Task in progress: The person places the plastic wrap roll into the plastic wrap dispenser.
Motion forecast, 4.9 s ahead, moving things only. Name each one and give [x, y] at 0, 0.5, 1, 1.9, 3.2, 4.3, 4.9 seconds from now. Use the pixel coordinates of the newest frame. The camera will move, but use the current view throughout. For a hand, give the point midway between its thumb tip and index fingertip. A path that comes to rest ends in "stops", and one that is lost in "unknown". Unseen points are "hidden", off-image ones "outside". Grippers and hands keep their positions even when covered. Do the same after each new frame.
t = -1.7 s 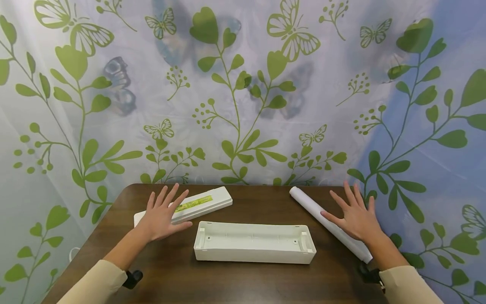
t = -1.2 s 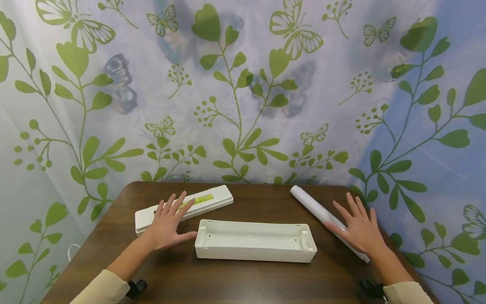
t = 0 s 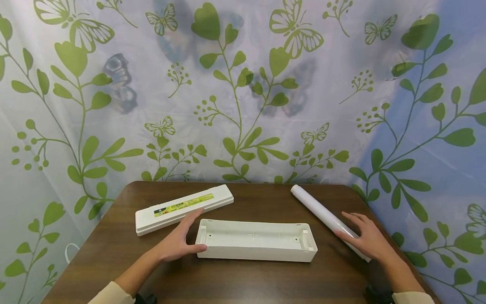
white plastic wrap roll: [329, 220] [329, 220] [328, 220] [328, 220] [324, 218] [310, 208] [301, 208]
right hand: [344, 223] [342, 224] [341, 227] [339, 227] [336, 225] [322, 215] [314, 215]

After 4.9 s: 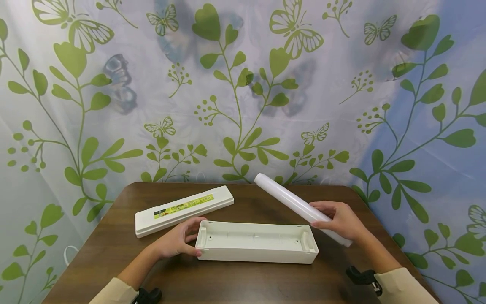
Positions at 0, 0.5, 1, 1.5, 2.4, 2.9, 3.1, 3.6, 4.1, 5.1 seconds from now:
white plastic wrap roll: [301, 209] [294, 210] [284, 212] [278, 214] [267, 221] [263, 225] [262, 226] [259, 231] [257, 235] [257, 238]
right hand: [315, 216] [307, 217] [298, 219] [294, 222] [284, 227] [282, 229] [281, 230] [279, 235] [277, 238] [277, 240]

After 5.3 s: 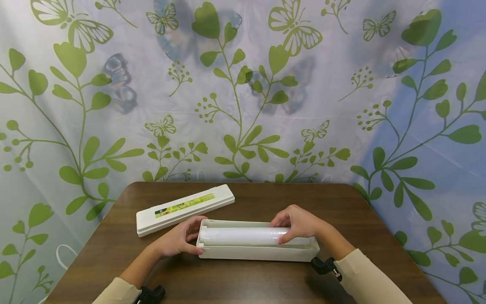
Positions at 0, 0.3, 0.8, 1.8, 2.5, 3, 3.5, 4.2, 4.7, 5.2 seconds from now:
right hand: [277, 238] [277, 238] [278, 238] [277, 240] [282, 236] [288, 233] [297, 228] [311, 223] [313, 223] [315, 227]

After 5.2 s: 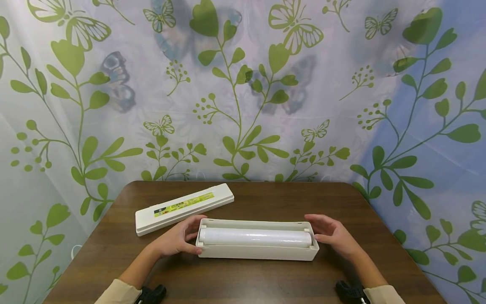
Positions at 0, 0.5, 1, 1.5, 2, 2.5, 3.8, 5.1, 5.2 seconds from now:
left hand: [207, 234] [206, 234] [201, 233] [190, 230] [179, 227] [166, 220] [154, 219] stops
right hand: [315, 227] [314, 232] [312, 235] stops

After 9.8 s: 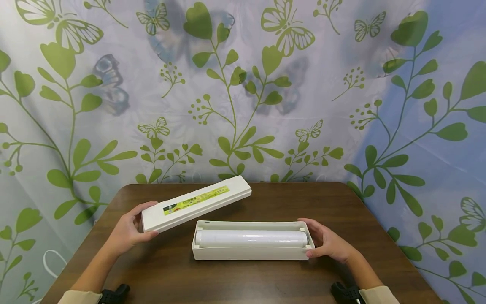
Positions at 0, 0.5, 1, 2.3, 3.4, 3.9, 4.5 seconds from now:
white dispenser lid with green label: [197, 202] [203, 203] [212, 204] [231, 219] [238, 219] [241, 217] [245, 220]
left hand: [160, 218] [165, 218] [172, 219] [185, 232] [192, 228] [195, 223] [199, 221]
right hand: [307, 236] [308, 228] [296, 214] [283, 208] [290, 215] [293, 216] [295, 222]

